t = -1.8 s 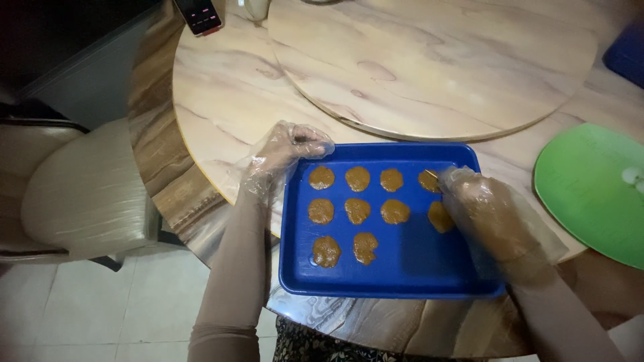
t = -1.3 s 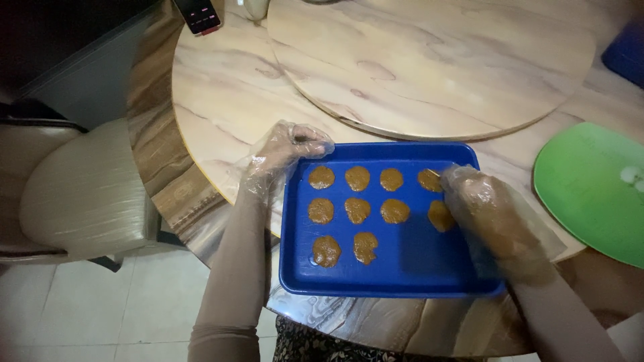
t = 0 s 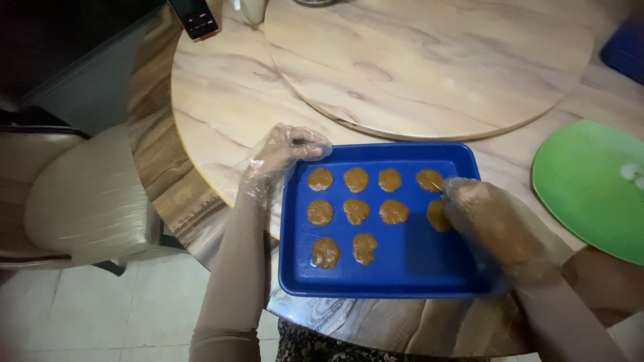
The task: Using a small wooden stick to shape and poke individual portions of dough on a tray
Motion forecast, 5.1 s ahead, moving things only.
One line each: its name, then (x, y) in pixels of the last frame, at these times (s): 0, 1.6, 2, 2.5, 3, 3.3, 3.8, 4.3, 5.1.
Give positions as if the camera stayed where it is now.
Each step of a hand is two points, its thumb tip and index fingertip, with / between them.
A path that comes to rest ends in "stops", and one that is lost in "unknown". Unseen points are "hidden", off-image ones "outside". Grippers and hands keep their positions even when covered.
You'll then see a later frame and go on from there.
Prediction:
blue tray with dough portions: (385, 219) (373, 214) stops
small wooden stick: (438, 186) (430, 177) (434, 173) (431, 181) (432, 173) (428, 177) (423, 184) (418, 180) (417, 175)
left hand: (328, 153)/(326, 148) (311, 151)/(313, 145) (314, 152)/(314, 140) (315, 150)/(312, 142) (310, 147)/(306, 144) (313, 147)/(309, 144) (306, 146)/(294, 155) (311, 147)/(303, 156) (311, 146)/(300, 155)
right hand: (458, 192)/(451, 204) (469, 186)/(464, 170) (490, 193)/(485, 181) (495, 203)/(486, 195) (445, 195)/(442, 183) (428, 186)/(438, 186) (435, 201)/(441, 205) (423, 193)/(432, 200) (421, 196)/(432, 203)

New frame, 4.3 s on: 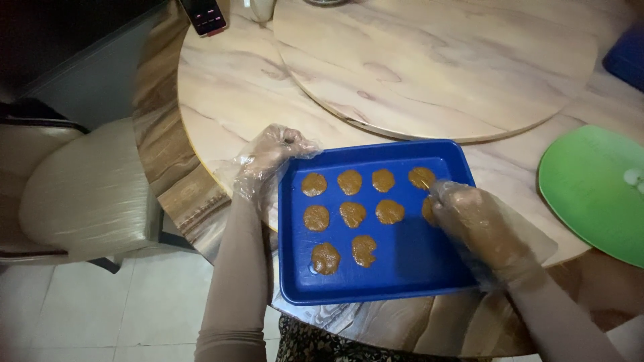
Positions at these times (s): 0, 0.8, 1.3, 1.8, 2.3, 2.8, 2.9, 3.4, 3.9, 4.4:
right hand: (431, 198)/(440, 205) (429, 201)/(440, 208) (428, 197)/(439, 204) (424, 191)/(435, 198) (427, 189)/(439, 195) (421, 195)/(432, 201) (423, 192)/(436, 197) (427, 186)/(438, 186) (433, 193)/(444, 199) (441, 186)/(447, 205)

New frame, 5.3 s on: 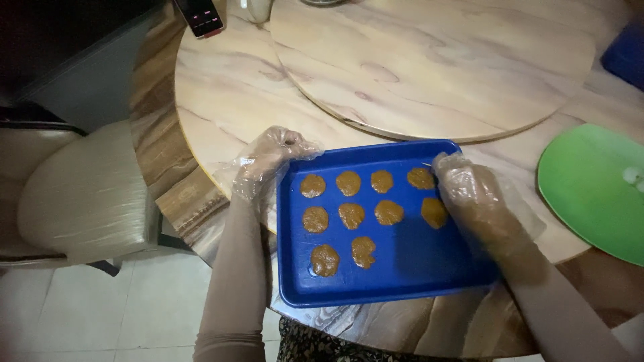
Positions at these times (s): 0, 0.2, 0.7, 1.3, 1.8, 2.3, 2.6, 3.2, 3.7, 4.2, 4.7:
left hand: (322, 149)/(307, 160) (326, 154)/(312, 163) (323, 158)/(309, 165) (324, 155)/(311, 162) (323, 155)/(312, 160) (327, 154)/(315, 160) (334, 155)/(324, 160) (330, 151)/(320, 155) (326, 150)/(316, 154) stops
right hand: (464, 173)/(450, 159) (440, 153)/(442, 167) (436, 162)/(441, 174) (428, 174)/(431, 183) (430, 176)/(431, 182) (427, 190)/(427, 194) (424, 174)/(425, 178) (432, 199)/(430, 199) (432, 201)/(430, 199) (435, 203)/(431, 199) (442, 203)/(436, 197)

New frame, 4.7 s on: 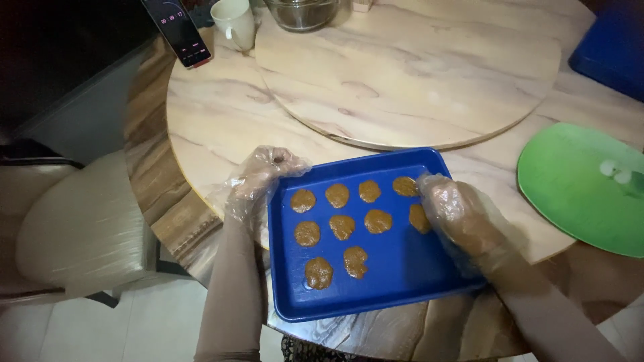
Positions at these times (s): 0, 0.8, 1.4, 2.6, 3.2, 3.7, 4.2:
left hand: (309, 169)/(300, 172) (312, 167)/(305, 171) (313, 168)/(305, 173) (317, 181)/(311, 170) (321, 170)/(312, 170) (315, 166)/(296, 173) (315, 172)/(306, 174)
right hand: (430, 210)/(424, 205) (447, 222)/(439, 215) (449, 225)/(439, 216) (432, 209)/(417, 207) (435, 222)/(420, 204) (438, 202)/(426, 207) (438, 202)/(425, 205)

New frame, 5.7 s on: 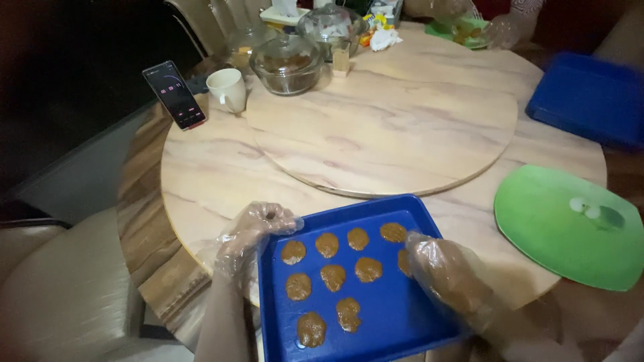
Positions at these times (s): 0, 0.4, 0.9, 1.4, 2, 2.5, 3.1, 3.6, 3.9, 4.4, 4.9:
small wooden stick: (404, 234) (404, 233) (400, 233) (399, 228) (398, 230) (397, 234) (396, 232) (408, 224) (397, 243) (389, 237) (399, 218)
right hand: (419, 245)/(409, 245) (427, 251)/(410, 241) (420, 265)/(413, 239) (434, 244)/(412, 240) (418, 267)/(407, 251) (420, 274)/(410, 264) (412, 271)/(410, 264) (425, 270)/(428, 267) (425, 273)/(429, 271) (406, 256)/(415, 260) (399, 233)/(408, 234)

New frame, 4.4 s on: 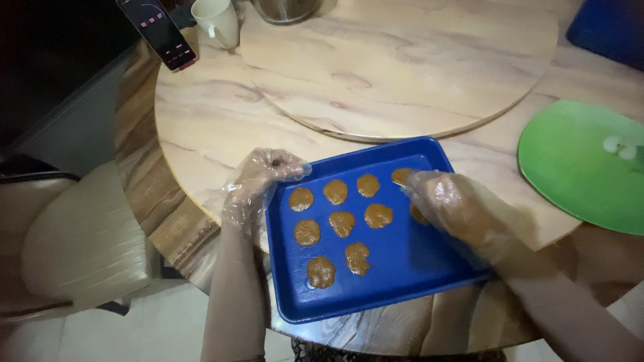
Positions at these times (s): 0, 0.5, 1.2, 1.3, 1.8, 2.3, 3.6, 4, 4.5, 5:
small wooden stick: (401, 185) (415, 165) (424, 176) (423, 178) (422, 176) (426, 185) (411, 171) (400, 179) (415, 165) (408, 173)
right hand: (418, 204)/(427, 207) (414, 181)/(423, 182) (420, 202)/(429, 203) (417, 201)/(427, 202) (418, 202)/(428, 203) (423, 206)/(433, 208) (417, 185)/(427, 189) (408, 191)/(419, 195) (418, 171)/(429, 175) (413, 187)/(424, 190)

